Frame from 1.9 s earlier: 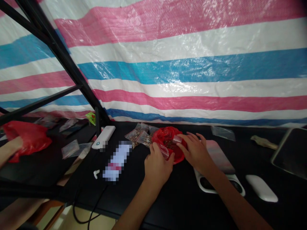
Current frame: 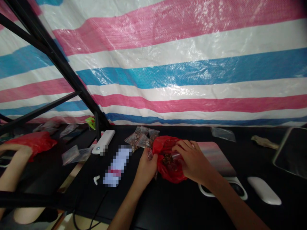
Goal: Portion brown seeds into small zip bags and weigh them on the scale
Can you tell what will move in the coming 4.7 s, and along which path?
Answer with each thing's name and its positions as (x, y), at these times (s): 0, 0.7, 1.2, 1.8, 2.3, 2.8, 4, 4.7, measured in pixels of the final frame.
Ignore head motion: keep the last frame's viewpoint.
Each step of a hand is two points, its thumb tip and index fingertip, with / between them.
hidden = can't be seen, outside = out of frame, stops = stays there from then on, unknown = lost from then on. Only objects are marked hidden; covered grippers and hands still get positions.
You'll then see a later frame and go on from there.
small clear zip bag of seeds: (151, 157) (154, 164) (153, 165) (146, 157) (157, 162) (151, 175) (162, 172) (151, 168)
small clear plastic scoop cup: (176, 155) (171, 158) (173, 156) (171, 148) (160, 156) (174, 149) (171, 152) (172, 155)
left hand: (158, 152)/(156, 153) (159, 151)/(159, 151) (160, 153)/(160, 152) (153, 150)/(150, 152) (165, 159)/(162, 153) (155, 164)/(153, 166) (164, 171)/(161, 166) (158, 162)/(152, 161)
right hand: (182, 159)/(174, 153) (177, 159)/(170, 155) (178, 160)/(171, 156) (177, 152)/(170, 146) (172, 161)/(159, 153) (183, 152)/(172, 145) (180, 154)/(169, 149) (181, 160)/(170, 153)

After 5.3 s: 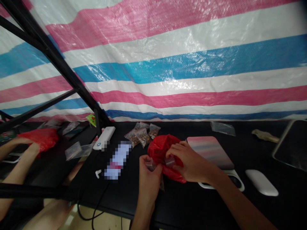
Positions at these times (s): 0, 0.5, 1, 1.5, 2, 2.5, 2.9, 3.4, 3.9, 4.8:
small clear zip bag of seeds: (153, 169) (153, 171) (153, 171) (153, 170) (153, 169) (157, 159) (159, 141) (156, 143) stops
small clear plastic scoop cup: (170, 161) (170, 162) (168, 161) (166, 162) (170, 153) (175, 150) (174, 147) (173, 147) (173, 146) (177, 144)
red plastic bag of seeds: (166, 156) (166, 160) (167, 162) (168, 164) (170, 163) (172, 159) (173, 148) stops
left hand: (160, 163)/(151, 160) (161, 168)/(150, 164) (162, 166)/(152, 163) (162, 163)/(150, 162) (161, 163)/(152, 163) (166, 157)/(158, 154) (163, 145)/(161, 138) (162, 146)/(159, 140) (163, 144)/(158, 137) (162, 144)/(159, 136)
right hand: (178, 164)/(169, 160) (180, 167)/(171, 162) (174, 166)/(169, 162) (171, 166)/(166, 162) (175, 154)/(167, 149) (185, 157)/(173, 150) (180, 151)/(172, 144) (179, 150)/(172, 143) (177, 148)/(173, 145) (180, 146)/(177, 141)

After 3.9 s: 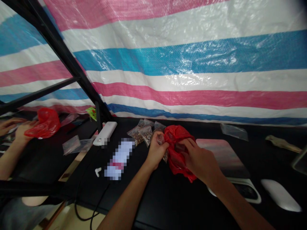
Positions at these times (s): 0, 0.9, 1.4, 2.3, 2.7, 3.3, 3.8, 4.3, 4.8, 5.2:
small clear zip bag of seeds: (162, 144) (161, 145) (162, 146) (167, 144) (170, 147) (163, 143) (163, 152) (162, 149) (162, 140) (163, 151)
small clear plastic scoop cup: (180, 148) (184, 146) (181, 149) (178, 142) (175, 144) (186, 140) (184, 145) (183, 145) (184, 138) (188, 142)
left hand: (170, 145)/(164, 136) (168, 144)/(165, 136) (170, 145)/(166, 136) (174, 145)/(171, 138) (179, 148)/(176, 139) (171, 146)/(171, 137) (168, 150)/(171, 144) (167, 147)/(167, 140) (169, 143)/(164, 136) (167, 147)/(167, 140)
right hand: (184, 150)/(179, 146) (188, 148)/(184, 142) (185, 153)/(179, 147) (182, 147)/(177, 137) (186, 149)/(175, 140) (191, 143)/(185, 136) (188, 145)/(185, 141) (186, 146)/(184, 142) (191, 142)/(186, 136) (192, 144)/(189, 140)

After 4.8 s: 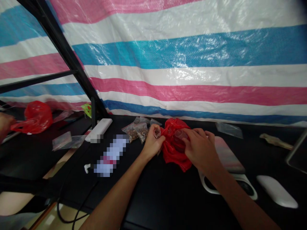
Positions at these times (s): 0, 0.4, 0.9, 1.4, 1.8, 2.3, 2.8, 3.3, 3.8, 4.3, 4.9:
small clear zip bag of seeds: (157, 135) (158, 146) (157, 148) (156, 133) (165, 139) (160, 138) (168, 146) (211, 140) (219, 151) (216, 149) (212, 146)
small clear plastic scoop cup: (180, 135) (183, 138) (182, 141) (182, 132) (172, 136) (178, 133) (178, 138) (177, 144) stops
left hand: (164, 138)/(159, 132) (162, 143)/(162, 136) (163, 143)/(165, 137) (162, 137)/(158, 129) (172, 140)/(169, 134) (169, 137)/(163, 126) (171, 144)/(168, 128) (174, 142)/(177, 135) (170, 141)/(172, 147) (193, 167)/(189, 169) (177, 155)/(174, 164)
right hand: (186, 138)/(181, 132) (187, 140)/(184, 136) (184, 141)/(182, 139) (189, 134)/(182, 128) (182, 141)/(171, 130) (183, 138)/(176, 129) (168, 154)/(166, 139) (210, 129)/(206, 134) (235, 131)/(221, 127) (224, 139)/(220, 142) (205, 152)/(205, 133)

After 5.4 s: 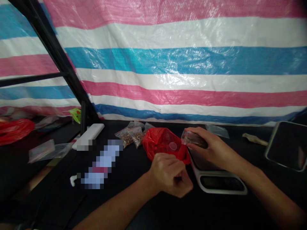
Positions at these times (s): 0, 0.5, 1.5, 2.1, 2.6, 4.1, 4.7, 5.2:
small clear zip bag of seeds: (193, 139) (176, 136) (205, 151) (203, 148) (204, 146) (206, 145) stops
right hand: (188, 143)/(184, 131) (176, 139)/(166, 128) (220, 136)/(212, 132) (204, 147)/(200, 127) (199, 149)/(194, 131) (214, 139)/(200, 131) (218, 138)/(207, 132) (218, 136)/(208, 132)

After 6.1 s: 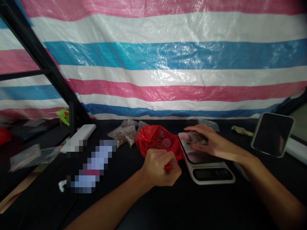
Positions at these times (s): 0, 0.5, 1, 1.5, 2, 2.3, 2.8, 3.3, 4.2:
small clear zip bag of seeds: (197, 138) (197, 136) (194, 136) (168, 138) (161, 137) (185, 133) (200, 141) (200, 141) (176, 142)
left hand: (173, 162)/(171, 169) (174, 163)/(171, 169) (172, 161)/(170, 168) (181, 177)/(179, 181) (181, 178)/(178, 181) (180, 175)/(177, 180) (176, 170)/(174, 175) (174, 167)/(172, 173) (180, 152)/(175, 139)
right hand: (190, 146)/(185, 131) (189, 140)/(185, 131) (188, 138)/(184, 130) (168, 141)/(156, 129) (162, 137)/(147, 129) (180, 135)/(172, 127) (203, 134)/(190, 126) (199, 142)/(189, 127) (175, 145)/(175, 132)

